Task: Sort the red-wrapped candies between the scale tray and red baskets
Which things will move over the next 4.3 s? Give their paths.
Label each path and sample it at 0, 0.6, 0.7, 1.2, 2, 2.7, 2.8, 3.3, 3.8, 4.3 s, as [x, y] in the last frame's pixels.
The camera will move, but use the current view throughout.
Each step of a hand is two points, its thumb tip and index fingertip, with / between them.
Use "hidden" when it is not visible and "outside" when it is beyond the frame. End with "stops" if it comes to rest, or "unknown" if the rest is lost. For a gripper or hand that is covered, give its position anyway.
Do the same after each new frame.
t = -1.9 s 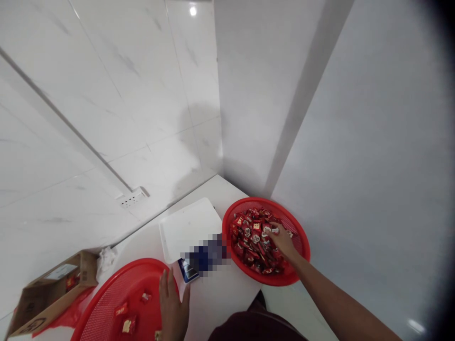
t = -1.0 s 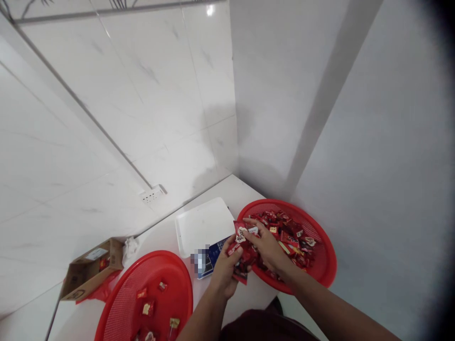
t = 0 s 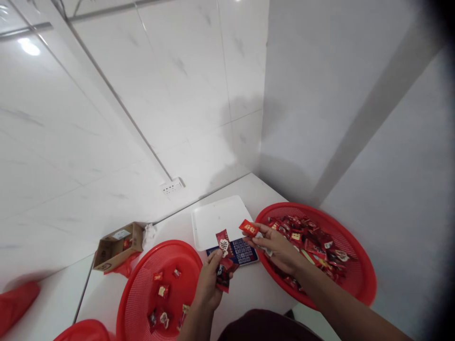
small orange-red candy: [249, 228] [230, 224] [227, 223] [210, 209] stops
tiny red and white candy: hidden hidden hidden [230, 217] [223, 209] stops
dark red candy with white emblem: hidden hidden hidden hidden [235, 227] [234, 216] stops
large red candy packet: hidden hidden hidden hidden [213, 289] [217, 252] [221, 253] [227, 240] [223, 222] [223, 222]
small dark red candy: hidden hidden hidden hidden hidden [214, 273] [215, 275] [216, 274] [219, 285] [230, 287]
left hand: [223, 248]/[225, 251] [218, 260]/[219, 263] [216, 261]/[218, 264] [219, 273]/[221, 277] [211, 276]/[209, 274] [215, 254]/[213, 248] [215, 251]/[214, 250] [214, 255]/[213, 258] [220, 288]/[217, 275] [223, 289]/[222, 285]
right hand: [251, 239]/[247, 226] [231, 225]/[232, 223] [230, 225]/[232, 219] [226, 224]/[229, 218] [231, 226]/[233, 224] [222, 256]/[221, 252] [226, 253]/[225, 253] [230, 240]/[233, 243] [223, 252]/[223, 247] [226, 286]/[233, 288]

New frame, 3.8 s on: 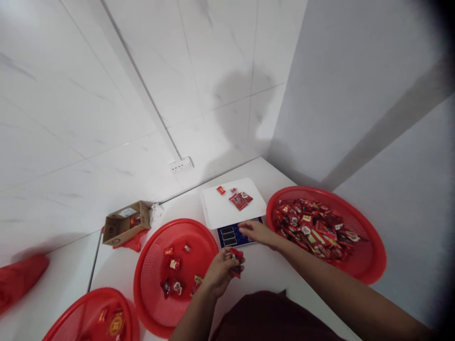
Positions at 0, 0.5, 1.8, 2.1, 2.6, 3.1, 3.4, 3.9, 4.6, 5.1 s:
small dark red candy: [235, 260] [247, 261] [227, 195] stops
dark red rectangular candy: hidden hidden hidden hidden hidden hidden hidden [220, 208] [203, 211] [218, 206]
handful of red-wrapped candies: hidden hidden hidden hidden [318, 205] [264, 203] [251, 210] [239, 206] [214, 210] [224, 215]
left hand: [241, 262]/[237, 251] [245, 263]/[240, 260] [238, 251]/[235, 250] [246, 242]/[243, 240] [265, 208]/[262, 209] [264, 197]/[262, 196] [247, 208]/[242, 204] [231, 209]/[228, 206] [211, 212]/[209, 210] [220, 215]/[215, 212]
right hand: [240, 229]/[238, 225] [246, 260]/[251, 262] [290, 229]/[288, 218] [294, 224]/[291, 217] [313, 202]/[310, 200] [267, 206]/[260, 189] [255, 209]/[248, 196] [257, 207]/[252, 196] [240, 211]/[242, 206] [231, 206]/[229, 208]

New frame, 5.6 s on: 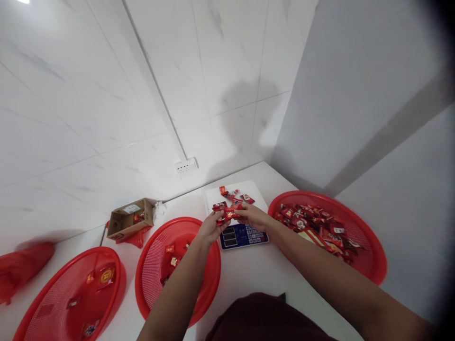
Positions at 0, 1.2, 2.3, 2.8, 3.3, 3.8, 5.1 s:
dark red rectangular candy: [220, 206] [220, 206] [220, 206] [225, 202] hidden hidden [237, 192]
handful of red-wrapped candies: [229, 215] [237, 216] [269, 226] [283, 210] [283, 215] [277, 218] [289, 228]
left hand: [225, 211]/[223, 210] [223, 207]/[227, 209] [265, 221]/[254, 207] [221, 209]/[221, 197] [243, 201]/[235, 190] [234, 198]/[234, 199] [228, 196]/[221, 193]
right hand: [233, 212]/[233, 210] [243, 206]/[243, 207] [264, 214]/[262, 213] [279, 200]/[276, 202] [279, 205]/[277, 206] [273, 208]/[271, 209] [283, 215]/[282, 214]

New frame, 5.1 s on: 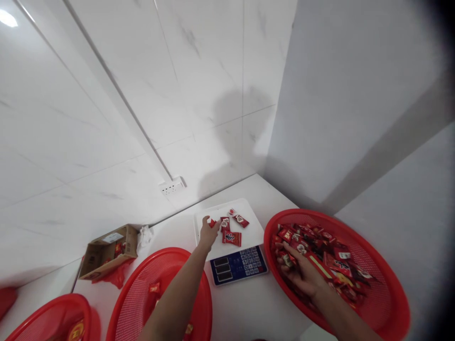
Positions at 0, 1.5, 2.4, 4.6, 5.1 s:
handful of red-wrapped candies: [288, 262] [253, 285] [225, 284] [235, 287] [234, 287]
left hand: [218, 221]/[211, 217] [252, 269]/[250, 263] [227, 275]/[229, 268] [237, 278]/[236, 271] [236, 276]/[235, 270]
right hand: [280, 246]/[279, 244] [256, 258]/[249, 247] [294, 245]/[283, 228] [324, 251]/[323, 251] [328, 233]/[330, 239]

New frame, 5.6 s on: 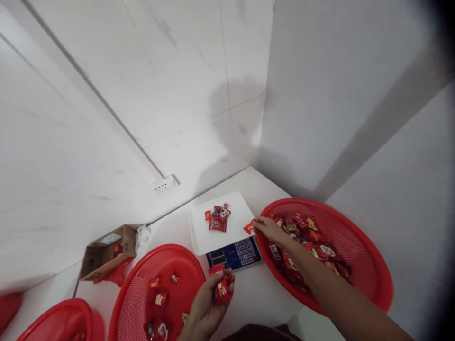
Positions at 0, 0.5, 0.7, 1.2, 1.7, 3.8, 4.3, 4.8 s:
handful of red-wrapped candies: [223, 284] [223, 301] [239, 306] [239, 298] [254, 291] [281, 246] [279, 243] [283, 245]
orange-red candy: [250, 228] [230, 220] stops
left hand: [223, 273]/[224, 269] [225, 292]/[228, 279] [241, 307]/[238, 275] [239, 292]/[242, 277] [261, 308]/[246, 270] unknown
right hand: [252, 222]/[252, 225] [239, 262]/[236, 257] [241, 297]/[235, 297] [248, 282]/[244, 280] [250, 286]/[249, 296] [275, 241]/[275, 241] [274, 240]/[274, 242] [278, 242]/[279, 243]

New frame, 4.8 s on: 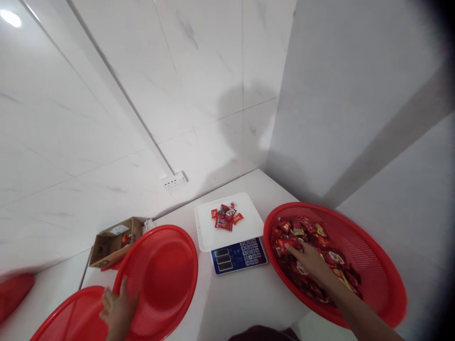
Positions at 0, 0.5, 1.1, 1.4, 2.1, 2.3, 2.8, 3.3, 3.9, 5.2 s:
small orange-red candy: [214, 213] [214, 213] [214, 213] [214, 213] [213, 218] [213, 220] [181, 246] [182, 258] [182, 271] [182, 271]
large red candy packet: [224, 223] [226, 224] [215, 235] [179, 257] hidden hidden hidden [170, 281] stops
dark red rectangular candy: [224, 209] [224, 209] [224, 209] [224, 209] [224, 209] [224, 209] [224, 209] [224, 209] [219, 220] [161, 269]
left hand: [134, 282]/[124, 278] [223, 233]/[227, 220] [213, 245]/[211, 229] [182, 253]/[173, 243] [217, 213]/[217, 212] [209, 218]/[209, 219] [178, 247]/[178, 245] [213, 226]/[214, 219] [219, 223]/[223, 217] [238, 222]/[242, 221]

